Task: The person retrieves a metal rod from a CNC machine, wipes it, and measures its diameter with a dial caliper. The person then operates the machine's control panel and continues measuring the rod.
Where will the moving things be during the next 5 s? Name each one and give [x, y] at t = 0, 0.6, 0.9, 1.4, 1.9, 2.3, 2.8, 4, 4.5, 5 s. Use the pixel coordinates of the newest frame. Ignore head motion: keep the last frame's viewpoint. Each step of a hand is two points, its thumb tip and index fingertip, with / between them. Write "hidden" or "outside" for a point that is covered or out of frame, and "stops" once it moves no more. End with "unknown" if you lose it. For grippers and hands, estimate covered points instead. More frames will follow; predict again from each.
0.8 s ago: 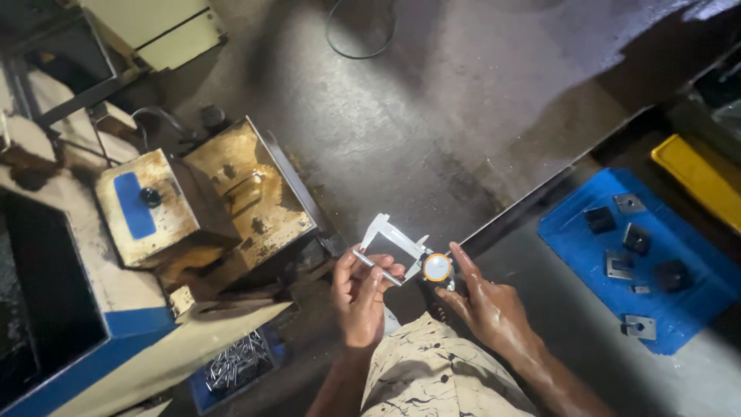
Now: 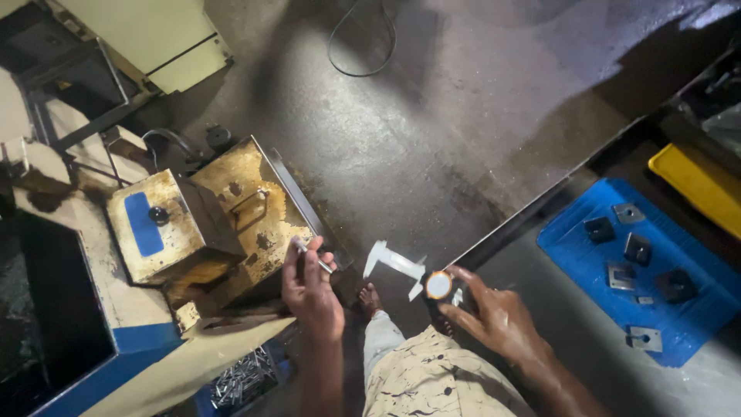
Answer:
thin metal rod: [314, 256] [355, 227] [362, 238] [377, 259] [368, 270] [370, 268] [377, 261] stops
dial caliper with orange rim: [438, 285] [420, 303] [457, 283] [521, 265] [487, 248] [444, 257] [448, 285] [442, 289] [435, 288] [434, 289]
left hand: [318, 256]/[306, 237] [359, 241]/[354, 225] [361, 246]/[360, 239] [378, 268]/[381, 254] [372, 270]/[380, 264] [378, 273]/[379, 265] [388, 270]/[383, 252] [394, 279]/[387, 255] stops
right hand: [445, 310]/[453, 266] [442, 322]/[441, 292] [460, 301]/[458, 275] [512, 284]/[518, 266] [488, 274]/[501, 251] [455, 282]/[468, 257] [457, 305]/[467, 276] [462, 307]/[455, 272] [453, 307]/[453, 276] [448, 309]/[459, 283]

